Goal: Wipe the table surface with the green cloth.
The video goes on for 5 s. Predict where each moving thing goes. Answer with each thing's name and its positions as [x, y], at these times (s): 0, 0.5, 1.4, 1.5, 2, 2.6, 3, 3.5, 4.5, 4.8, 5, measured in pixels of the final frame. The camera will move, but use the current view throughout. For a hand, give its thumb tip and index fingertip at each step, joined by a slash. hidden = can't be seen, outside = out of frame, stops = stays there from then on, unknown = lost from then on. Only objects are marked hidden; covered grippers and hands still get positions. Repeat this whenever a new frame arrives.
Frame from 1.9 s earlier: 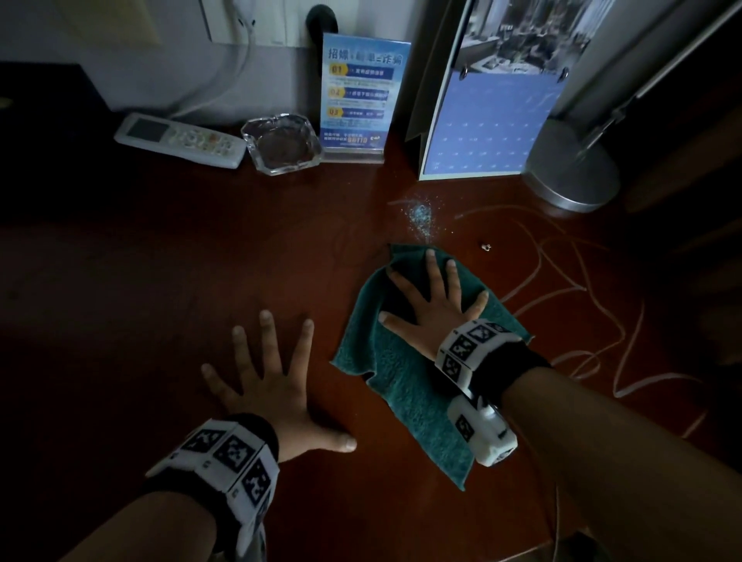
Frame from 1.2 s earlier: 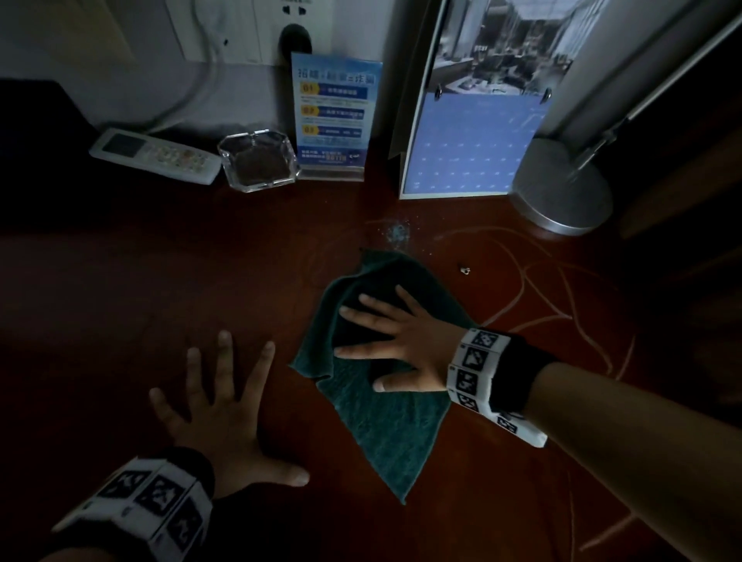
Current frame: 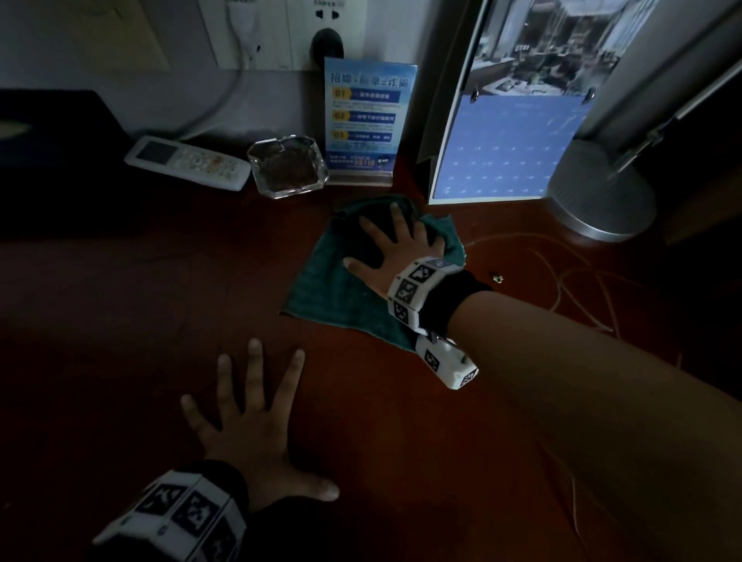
green cloth: [377, 269] [416, 267] [465, 262] [473, 267] [495, 300] [469, 270] [437, 299] [442, 313] [546, 401] [527, 411] [535, 437]
left hand: [349, 506]/[300, 349] [351, 507]/[301, 349] [348, 507]/[303, 348] [349, 506]/[305, 349] [345, 507]/[305, 350] [340, 504]/[304, 350] [341, 504]/[303, 351] [343, 505]/[303, 350] [346, 501]/[306, 350] [347, 501]/[307, 355] [383, 482]/[364, 346]
right hand: [346, 259]/[361, 216] [397, 255]/[423, 215] [448, 283]/[457, 237] [457, 296]/[466, 249] [451, 328]/[454, 278] [393, 270]/[387, 251] [399, 279]/[388, 270] [368, 346]/[384, 278] [454, 410]/[491, 336] [428, 412]/[474, 338] [442, 462]/[473, 371]

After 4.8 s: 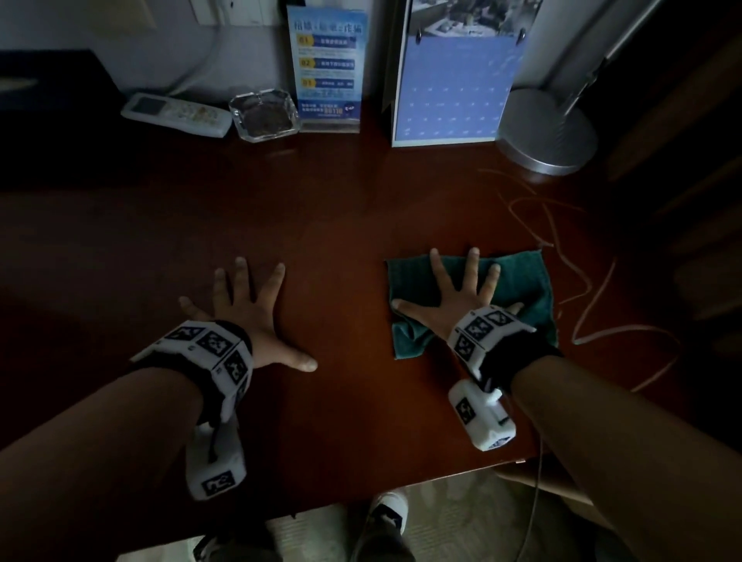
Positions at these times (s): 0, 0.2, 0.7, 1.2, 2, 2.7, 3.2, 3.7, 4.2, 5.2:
green cloth: [471, 301] [476, 320] [512, 377] [532, 404] [574, 402] [539, 378] [533, 387] [502, 359] [489, 322] [493, 227]
left hand: [319, 371]/[284, 264] [350, 358]/[332, 254] [424, 326]/[395, 270] stops
right hand: [387, 304]/[429, 251] [399, 342]/[428, 275] [440, 412]/[463, 330] [498, 387]/[552, 335] [533, 384]/[594, 352] [435, 374]/[492, 314] [451, 472]/[453, 354] [431, 395]/[434, 293] [451, 339]/[449, 265] [467, 229]/[490, 182]

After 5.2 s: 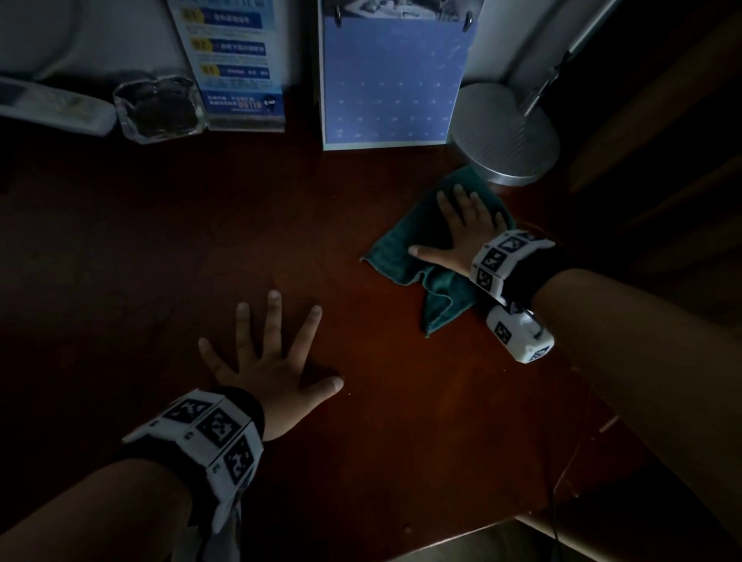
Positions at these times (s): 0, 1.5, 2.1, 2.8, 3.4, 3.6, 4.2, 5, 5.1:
green cloth: [441, 246] [562, 382] [522, 441] [465, 454] [333, 480] [319, 490] [242, 533] outside outside
left hand: [350, 379]/[320, 306] [351, 379]/[318, 307] [337, 383]/[316, 313] [212, 426]/[207, 360] [213, 424]/[209, 358] [208, 425]/[216, 361] [222, 539]/[250, 451] outside outside
right hand: [410, 250]/[439, 193] [531, 361]/[604, 340] [477, 410]/[562, 424] [410, 428]/[434, 381] [283, 462]/[304, 410] [299, 507]/[329, 432] outside/[267, 498] outside outside

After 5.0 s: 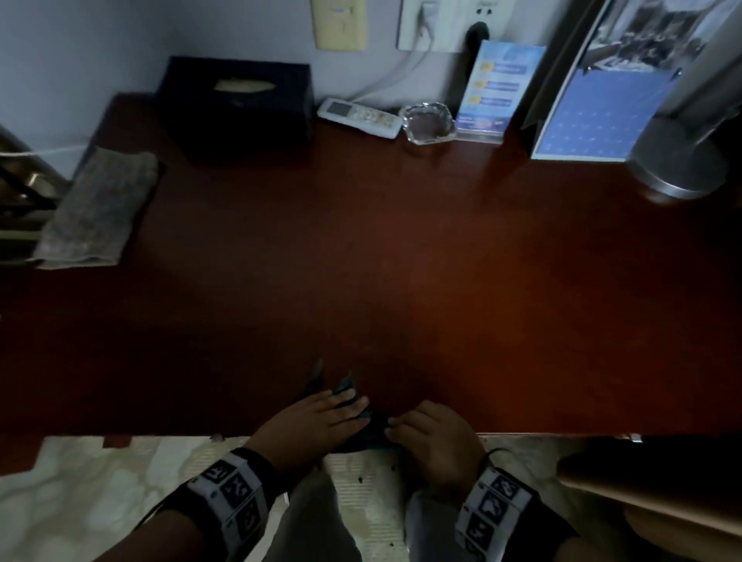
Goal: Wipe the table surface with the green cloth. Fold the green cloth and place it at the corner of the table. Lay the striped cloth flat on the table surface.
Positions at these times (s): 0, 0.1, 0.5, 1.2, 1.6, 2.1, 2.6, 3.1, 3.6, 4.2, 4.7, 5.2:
green cloth: [365, 423] [346, 422] [258, 373] [65, 310] outside [54, 330] [56, 341] [44, 333] [28, 315] [28, 315] hidden hidden
striped cloth: [99, 209] [99, 209] [99, 209] [99, 209] [99, 209] [99, 209] [99, 209] [120, 205] [199, 234] [216, 250] [212, 224] [213, 170]
left hand: [316, 478]/[358, 440] [275, 486]/[322, 443] [215, 371]/[235, 338] outside outside outside [63, 392]/[55, 349] [48, 339]/[36, 305] [140, 241]/[145, 214] [144, 241]/[159, 214] [129, 206]/[142, 200] [118, 134]/[128, 134]
right hand: [389, 440]/[387, 435] [363, 425]/[358, 419] [286, 347]/[262, 334] [113, 293]/[92, 274] [24, 258]/[13, 249] [76, 261]/[66, 250] [119, 275]/[90, 272] [148, 247]/[131, 218] [218, 228]/[215, 216] [246, 210]/[240, 200] [260, 196]/[258, 187] [272, 139]/[271, 129]

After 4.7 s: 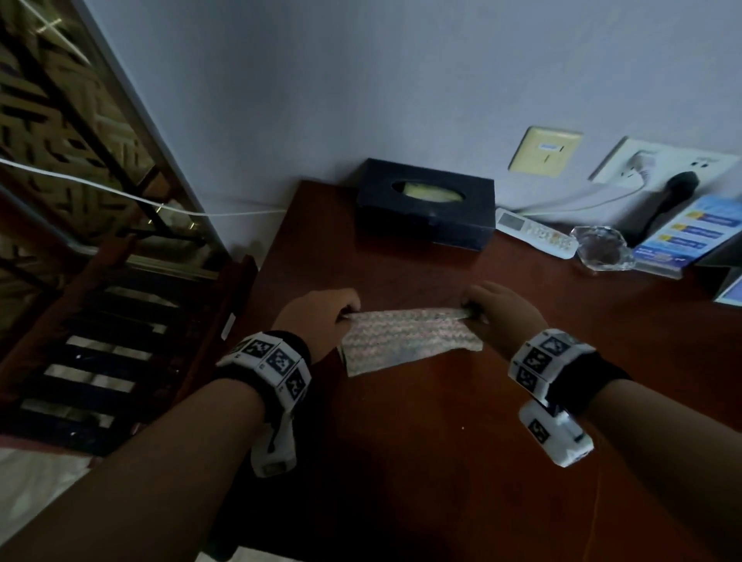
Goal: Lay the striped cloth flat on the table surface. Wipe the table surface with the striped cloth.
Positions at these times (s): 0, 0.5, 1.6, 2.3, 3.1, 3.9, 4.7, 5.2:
green cloth: hidden hidden hidden hidden hidden [260, 418] [236, 478] [236, 478]
striped cloth: [409, 337] [430, 290] [428, 330] [380, 302] [398, 288] [401, 320] [400, 396] [390, 356]
left hand: [350, 316]/[358, 310] [363, 254]/[371, 254] [330, 334]/[331, 306] [326, 329]/[311, 301] [317, 336]/[314, 299] [315, 399]/[317, 363] [327, 365]/[325, 317] [322, 368]/[328, 317]
right hand: [463, 319]/[461, 308] [497, 274]/[503, 267] [466, 342]/[457, 322] [338, 318]/[339, 286] [359, 305]/[362, 273] [358, 348]/[359, 310] [355, 420]/[358, 374] [345, 366]/[354, 327]

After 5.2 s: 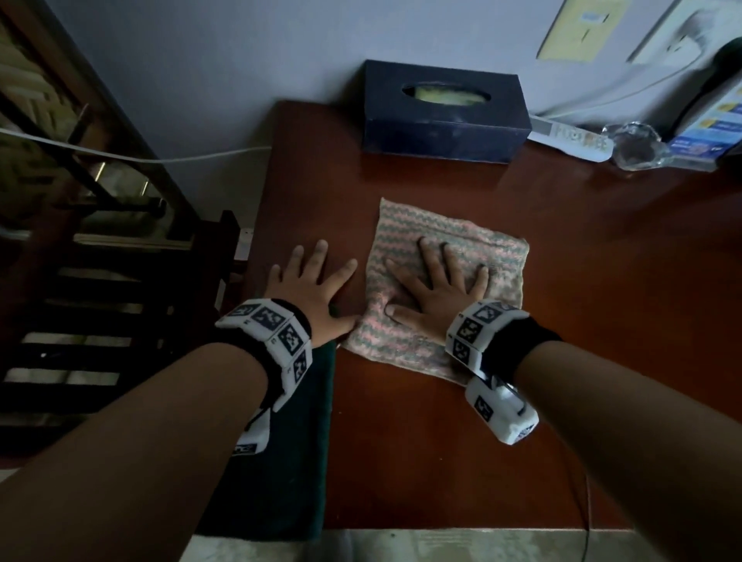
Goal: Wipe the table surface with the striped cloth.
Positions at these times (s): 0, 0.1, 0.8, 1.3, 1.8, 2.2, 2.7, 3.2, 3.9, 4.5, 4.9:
striped cloth: [441, 290] [439, 275] [428, 416] [446, 388] [448, 305] [457, 302] [413, 255] [417, 219] [453, 333] [534, 216] [499, 296]
left hand: [359, 316]/[354, 258] [361, 317]/[354, 260] [355, 313]/[353, 257] [372, 241]/[364, 207] [443, 282]/[451, 244] [435, 301]/[436, 253] [330, 247]/[324, 212] [375, 261]/[374, 222] [394, 264]/[386, 222] stops
right hand: [386, 310]/[387, 265] [379, 292]/[382, 248] [360, 494]/[358, 410] [399, 417]/[391, 355] [430, 309]/[444, 255] [455, 314]/[461, 266] [361, 268]/[364, 221] [380, 225]/[384, 190] [407, 348]/[403, 286] [497, 202]/[519, 175] [440, 315]/[459, 254]

